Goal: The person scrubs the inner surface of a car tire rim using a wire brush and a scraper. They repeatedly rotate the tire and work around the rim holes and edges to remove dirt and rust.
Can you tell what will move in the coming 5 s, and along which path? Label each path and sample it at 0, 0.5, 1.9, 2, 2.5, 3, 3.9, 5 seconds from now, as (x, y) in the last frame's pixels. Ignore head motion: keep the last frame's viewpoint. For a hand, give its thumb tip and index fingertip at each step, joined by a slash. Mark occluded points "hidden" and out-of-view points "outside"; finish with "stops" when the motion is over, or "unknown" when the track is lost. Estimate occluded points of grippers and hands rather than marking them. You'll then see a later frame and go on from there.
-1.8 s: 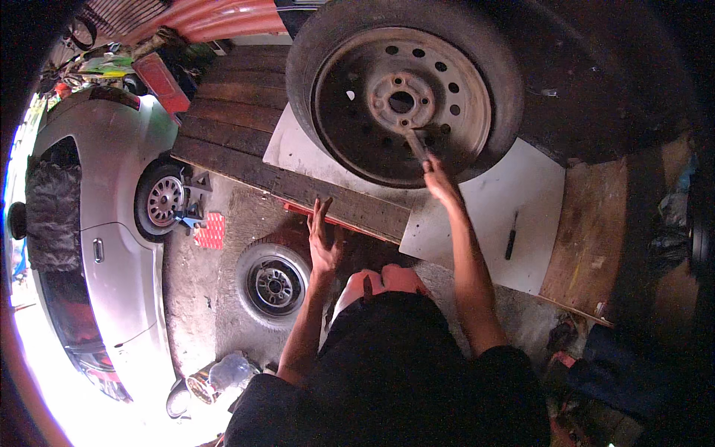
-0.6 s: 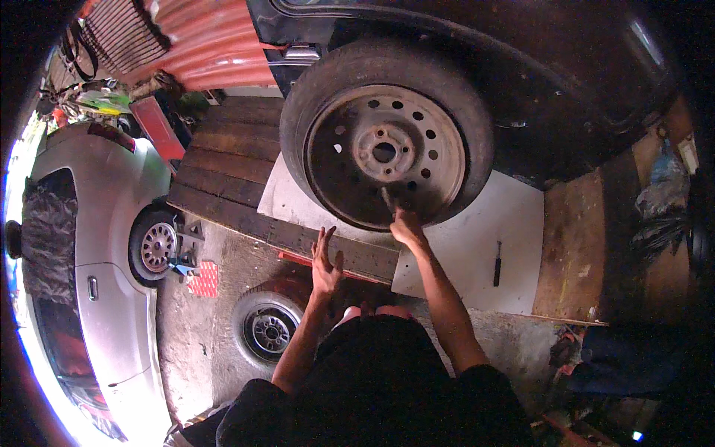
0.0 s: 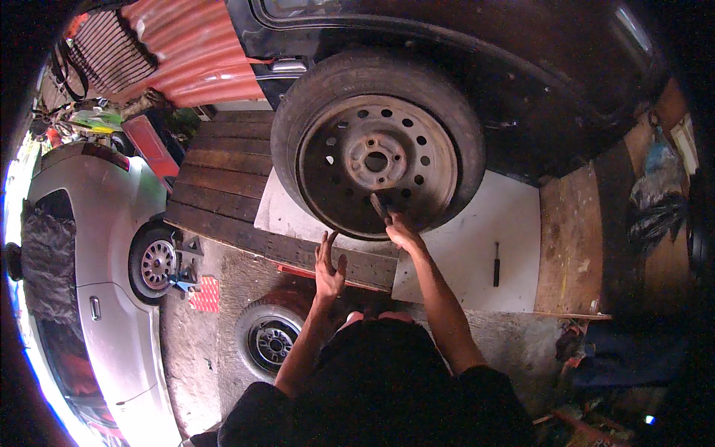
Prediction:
wire brush: (381, 209) (385, 209) (382, 205) (383, 209) (387, 202) (385, 204) (384, 215) (360, 214)
left hand: (344, 256)/(335, 233) (338, 264)/(328, 242) (337, 271)/(325, 252) (337, 272)/(324, 252) (337, 273)/(325, 253) (344, 271)/(332, 249) (343, 271)/(331, 250) (339, 281)/(325, 261)
right hand: (389, 226)/(391, 216) (392, 221)/(394, 205) (404, 213)/(391, 200) (404, 214)/(390, 200) (407, 212)/(398, 200) (406, 216)/(396, 202) (400, 230)/(398, 215) (369, 220)/(372, 219)

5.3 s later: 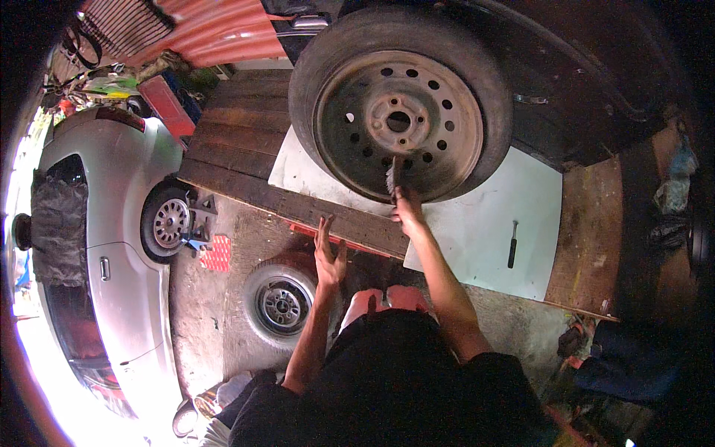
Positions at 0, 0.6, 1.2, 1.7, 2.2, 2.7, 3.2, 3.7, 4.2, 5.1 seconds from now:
wire brush: (395, 178) (394, 159) (397, 163) (403, 170) (403, 174) (411, 162) (391, 168) (369, 189) (385, 162) (358, 193)
left hand: (345, 241)/(330, 220) (370, 258)/(353, 237) (374, 254)/(355, 233) (362, 228)/(354, 203) (338, 234)/(331, 211) (352, 250)/(343, 225) (367, 269)/(346, 250) (380, 282)/(354, 268) (379, 287)/(352, 275) unknown
right hand: (397, 186)/(397, 190) (411, 170)/(403, 152) (414, 174)/(404, 160) (416, 178)/(407, 166) (416, 187)/(411, 174) (422, 179)/(421, 162) (399, 180)/(396, 167) (383, 197)/(380, 188) (393, 173)/(390, 165) (374, 196)/(372, 189)

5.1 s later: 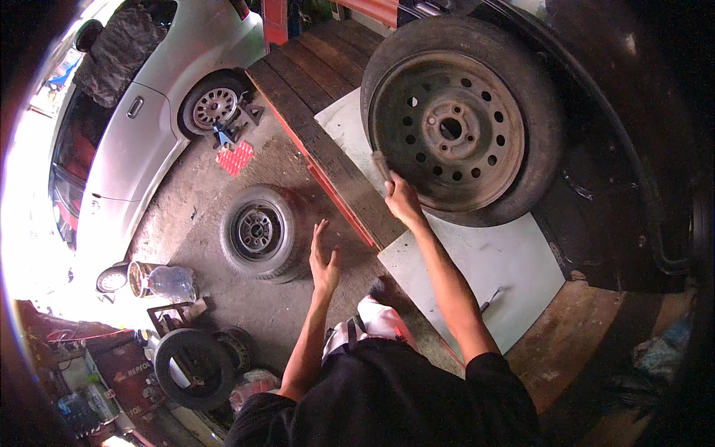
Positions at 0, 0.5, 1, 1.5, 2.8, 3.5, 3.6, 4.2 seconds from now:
wire brush: (382, 168) (412, 165) (391, 167) (380, 139) (453, 173) (472, 178) (454, 178) (462, 173)
right hand: (394, 179)/(396, 174) (407, 174)/(411, 168) (397, 189)/(403, 174) (383, 159)/(389, 151) (457, 184)/(454, 170) (446, 186)/(465, 182) (438, 187)/(452, 184) (435, 178)/(455, 179)

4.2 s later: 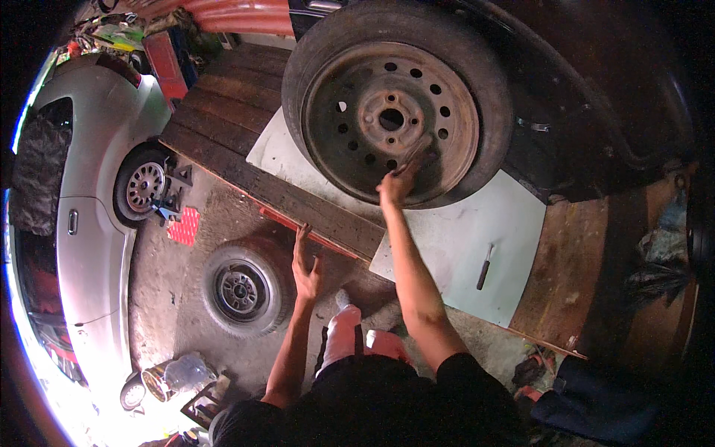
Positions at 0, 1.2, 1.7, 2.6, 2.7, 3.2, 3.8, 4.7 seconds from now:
wire brush: (413, 156) (393, 108) (372, 97) (354, 135) (356, 151) (364, 160) (386, 170) (378, 164)
left hand: (324, 252)/(308, 227) (311, 256)/(295, 233) (310, 254)/(296, 232) (316, 252)/(301, 229) (310, 253)/(295, 232) (308, 256)/(292, 235) (305, 266)/(289, 243) (302, 267)/(287, 245)
right hand: (390, 173)/(408, 165) (414, 130)/(413, 105) (381, 135)/(374, 108) (367, 149)/(363, 131) (370, 165)/(368, 150) (381, 176)/(375, 154) (400, 179)/(392, 164) (397, 173)/(385, 157)

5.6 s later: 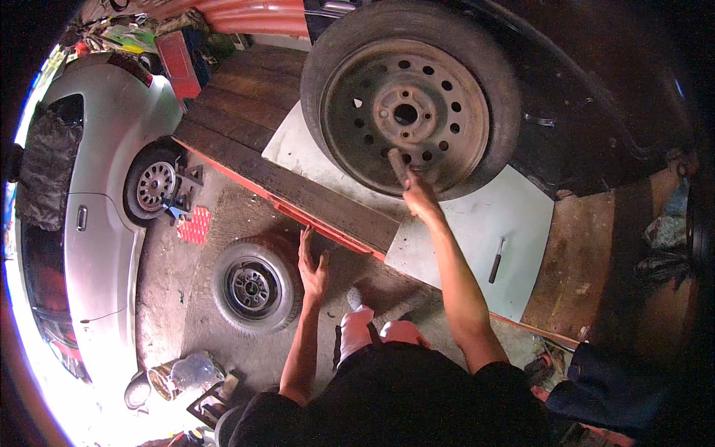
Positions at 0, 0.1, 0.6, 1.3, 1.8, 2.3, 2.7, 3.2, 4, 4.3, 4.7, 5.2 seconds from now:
wire brush: (399, 168) (435, 154) (400, 156) (407, 162) (393, 170) (380, 159) (387, 142) (341, 184) (366, 177) (371, 171) (397, 219) (386, 227)
left hand: (327, 253)/(312, 230) (328, 251)/(314, 228) (324, 250)/(310, 226) (319, 261)/(304, 239) (340, 272)/(321, 253) (366, 273)/(341, 255) (344, 289)/(315, 274) (358, 291)/(330, 278) (338, 306)/(311, 290) (319, 308)/(297, 290) (272, 304)/(257, 280) (266, 285)/(254, 259)
right hand: (412, 190)/(412, 162) (428, 180)/(429, 152) (416, 172)/(407, 155) (411, 178)/(406, 157) (401, 190)/(404, 169) (391, 175)/(389, 162) (385, 178)/(382, 171) (370, 189)/(363, 177) (391, 188)/(385, 176) (391, 188)/(386, 177) (400, 237)/(400, 228) (381, 248)/(383, 245)

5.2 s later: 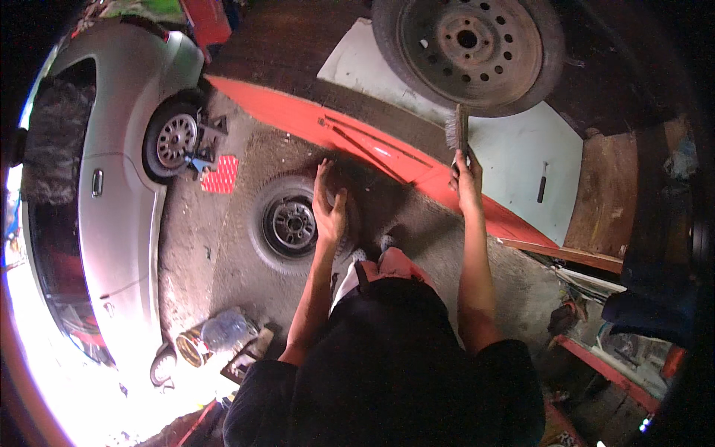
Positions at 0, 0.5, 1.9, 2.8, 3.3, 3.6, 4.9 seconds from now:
wire brush: (460, 132) (477, 111) (461, 97) (453, 96) (464, 108) (441, 94) (489, 113)
left hand: (345, 188)/(328, 164) (390, 131)/(372, 106) (412, 79)/(420, 69) (390, 48)/(402, 44) (411, 53)/(424, 44) (408, 68)/(418, 62) (419, 86)/(424, 85)
right hand: (458, 149)/(455, 151) (481, 124)/(471, 139) (461, 108)/(451, 116) (449, 102)/(441, 114) (457, 117)/(452, 124) (438, 109)/(439, 116) (473, 114)/(474, 124)

